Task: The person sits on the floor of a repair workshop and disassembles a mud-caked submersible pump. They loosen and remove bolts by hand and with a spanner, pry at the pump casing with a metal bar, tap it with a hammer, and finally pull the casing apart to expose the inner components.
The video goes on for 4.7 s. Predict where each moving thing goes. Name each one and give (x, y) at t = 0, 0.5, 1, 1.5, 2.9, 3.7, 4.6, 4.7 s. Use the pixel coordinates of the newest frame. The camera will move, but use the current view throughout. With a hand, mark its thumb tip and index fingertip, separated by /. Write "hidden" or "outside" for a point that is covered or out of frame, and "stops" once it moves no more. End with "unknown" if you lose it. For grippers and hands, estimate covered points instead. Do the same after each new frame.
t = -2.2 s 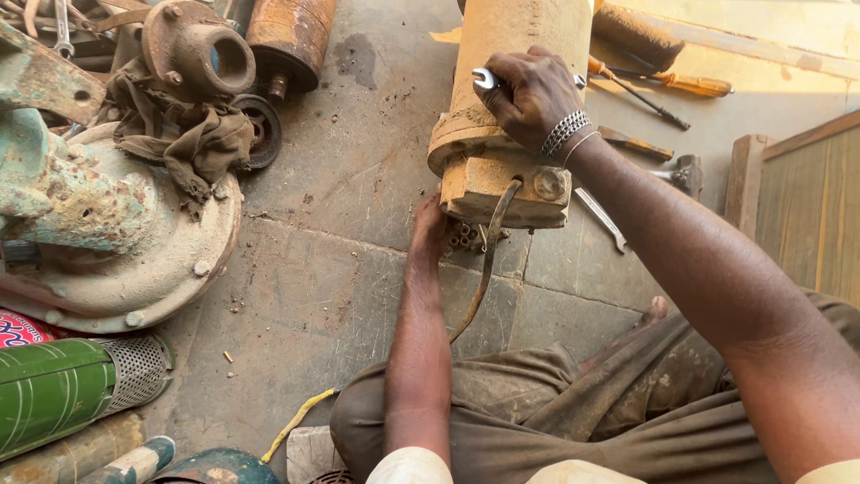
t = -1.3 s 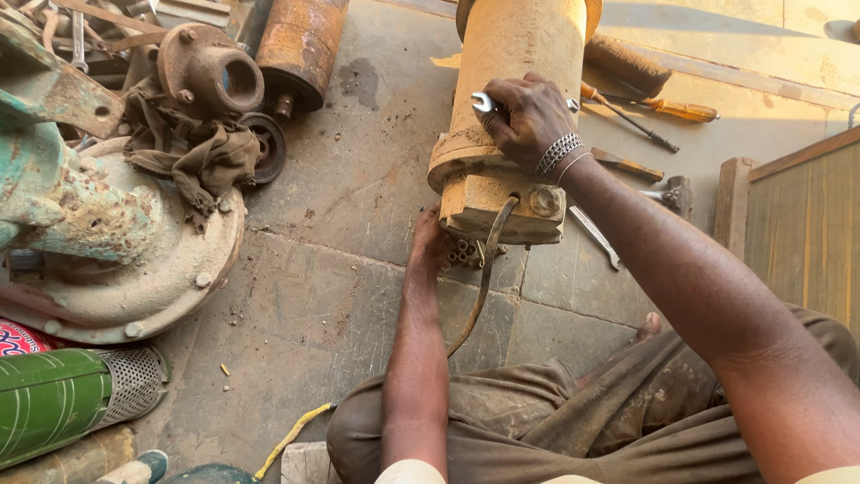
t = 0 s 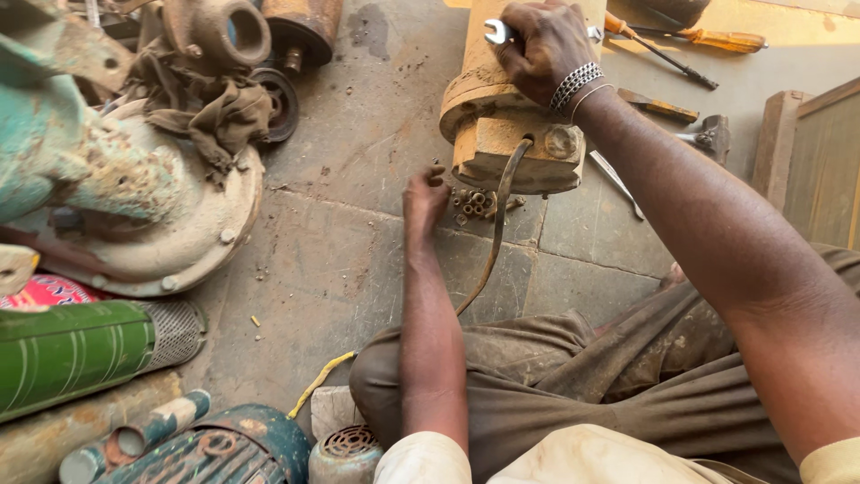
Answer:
short silver combination spanner: (543, 32) (627, 87) (613, 201) stops
pile of rusty nuts and bolts: (477, 206) (477, 206) (477, 206) (477, 206) (477, 206) (477, 206) (477, 206) (256, 277)
small mud-coated pump fastener: (435, 172) (437, 179) (361, 182) (355, 183) (311, 215) (322, 190) hidden hidden
left hand: (447, 189)/(442, 169) (444, 187)/(445, 167) (377, 190)/(373, 174) (367, 187)/(364, 176) (318, 222)/(320, 211) (341, 193)/(343, 184) (589, 219)/(562, 179) (580, 219)/(560, 172)
right hand: (499, 31)/(510, 43) (599, 82)/(607, 69) (515, 237)/(506, 220) (460, 232)/(453, 212) (302, 303)/(277, 292) (505, 286)/(487, 242) (366, 320)/(326, 297) (340, 321)/(301, 293)

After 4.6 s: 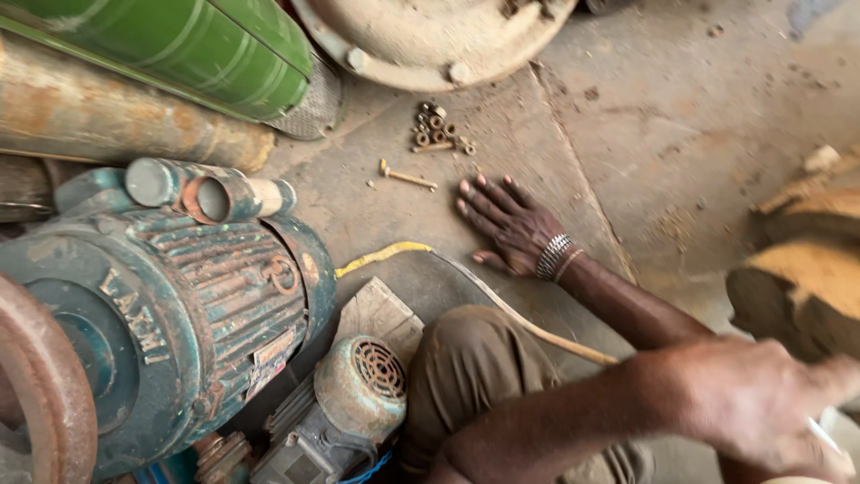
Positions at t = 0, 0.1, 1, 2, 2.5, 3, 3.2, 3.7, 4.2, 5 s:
pump end cover with terminal box: (804, 293) (804, 293) (804, 293) outside outside outside outside outside stops
grey power cable with yellow taped end: (524, 323) (524, 323) (524, 323) (524, 323) (524, 323) (524, 323) (524, 323) (617, 253) (556, 151) (598, 251)
short silver combination spanner: (822, 423) (822, 423) (822, 423) (822, 423) (822, 423) (822, 423) (822, 423) (799, 396) (813, 466) (813, 466)
left hand: (845, 466)/(849, 385) (830, 451)/(851, 373) outside outside (761, 37)/(727, 37) (738, 81)/(699, 106) (740, 30)/(698, 57) (621, 247)/(618, 203) (583, 148)/(563, 123) (842, 359)/outside
right hand: (471, 256)/(459, 199) (450, 232)/(442, 172) outside outside (798, 205)/outside (786, 239)/outside (757, 207)/outside (744, 360)/(748, 342) outside outside

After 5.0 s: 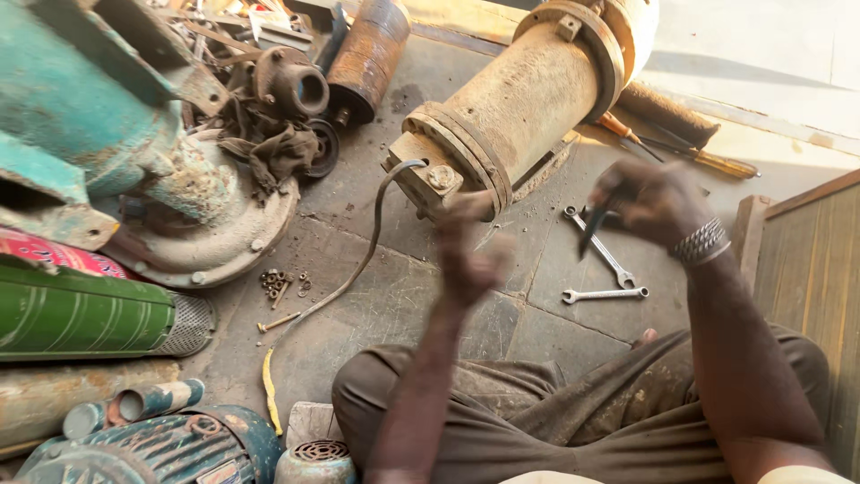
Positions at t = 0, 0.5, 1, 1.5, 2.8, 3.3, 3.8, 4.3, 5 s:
steel-handled hammer: (667, 224) (667, 224) (672, 227) (817, 75) (786, 122) (623, 140) (683, 113) (771, 134) (694, 132)
long steel chisel bar: (601, 215) (438, 94) (527, 85) (505, 75) (515, 82) (517, 85) (519, 88) stops
left hand: (503, 235)/(478, 203) (469, 98)/(478, 92) (546, 88)/(553, 79) (531, 81)/(540, 70) (542, 87)/(549, 68) (525, 90)/(524, 73) (543, 88)/(548, 80) stops
right hand: (599, 199)/(606, 190) (582, 211)/(602, 203) (608, 197)/(616, 202) (683, 156)/(750, 115) (705, 174)/(740, 76) (602, 219)/(598, 134) (649, 169)/(664, 89) (715, 179)/(737, 91) (674, 196)/(685, 108)

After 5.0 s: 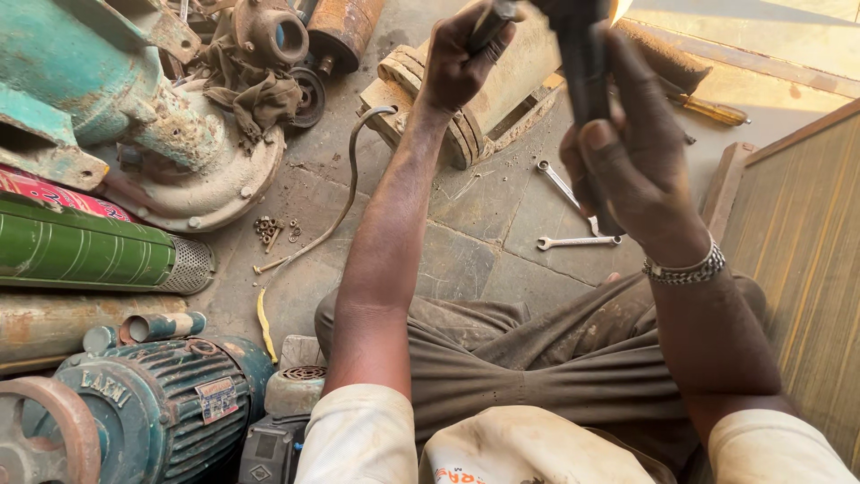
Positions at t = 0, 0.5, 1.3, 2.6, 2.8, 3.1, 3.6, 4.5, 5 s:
pump end cover with terminal box: (392, 108) (392, 108) (392, 108) (392, 108) (392, 108) (392, 108) (392, 108) (402, 145) (403, 160)
grey power cable with yellow taped end: (337, 221) (337, 221) (337, 221) (337, 221) (337, 221) (337, 221) (326, 223) (278, 210) (307, 212)
steel-handled hammer: (585, 60) (537, 64) (538, 52) (620, 150) (615, 147) (625, 139) (612, 143) stops
long steel chisel bar: (488, 27) (474, 37) (478, 43) (578, 196) (593, 178) (603, 167) stops
left hand: (510, 27)/(516, 23) (508, 24)/(512, 19) (501, 40)/(501, 48) (591, 146)/(580, 162) (604, 135)/(604, 141) (532, 178)/(533, 166) (347, 149)/(359, 162) (336, 160)/(327, 180) (366, 188)/(370, 188)
right hand: (595, 130)/(615, 41) (552, 128)/(567, 49) (554, 124)/(567, 50) (603, 193)/(602, 170) (597, 198)/(598, 175) (606, 198)/(614, 163) (499, 222)/(504, 194) (455, 234)/(458, 197) (454, 214)/(464, 178)

